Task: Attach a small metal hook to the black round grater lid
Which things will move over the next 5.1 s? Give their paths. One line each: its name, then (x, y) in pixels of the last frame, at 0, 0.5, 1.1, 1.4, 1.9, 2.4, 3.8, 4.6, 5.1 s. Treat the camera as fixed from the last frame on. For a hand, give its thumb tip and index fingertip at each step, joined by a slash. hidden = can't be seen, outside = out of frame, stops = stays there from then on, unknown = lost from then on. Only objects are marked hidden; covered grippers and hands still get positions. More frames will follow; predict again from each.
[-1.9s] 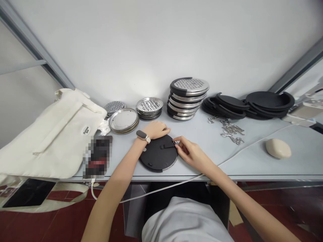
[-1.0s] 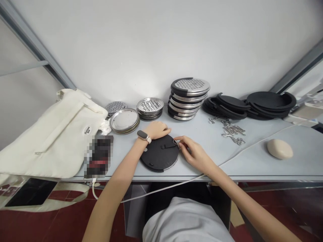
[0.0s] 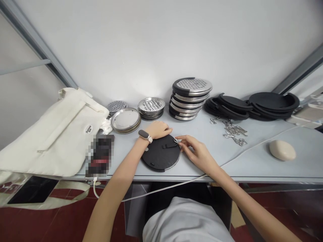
right hand: (182, 145)/(176, 140) (182, 145)/(176, 140) (182, 145)/(174, 141) (180, 146)/(174, 141) (180, 146)/(175, 143) (180, 146)/(175, 143) (181, 144)/(177, 139) (181, 147)/(175, 144) (182, 146)/(179, 146)

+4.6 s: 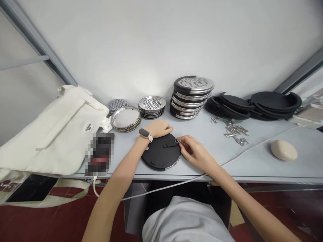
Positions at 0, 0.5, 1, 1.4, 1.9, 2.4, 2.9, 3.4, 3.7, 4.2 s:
right hand: (182, 146)/(176, 143) (182, 145)/(180, 145) (183, 143)/(179, 144) (182, 144)/(179, 143) (183, 142)/(182, 144) (185, 139)/(186, 142) (186, 139)/(184, 139) (182, 143)/(178, 142) (182, 142)/(177, 139) (180, 145)/(175, 140)

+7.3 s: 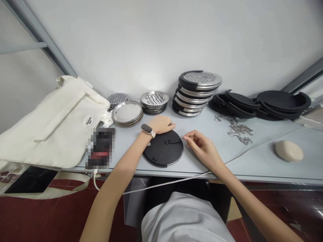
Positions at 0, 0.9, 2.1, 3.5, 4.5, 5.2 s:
right hand: (186, 139)/(185, 140) (185, 140)/(178, 135) (184, 142)/(177, 137) (185, 139)/(181, 137) (185, 139)/(180, 138) (183, 139)/(178, 137)

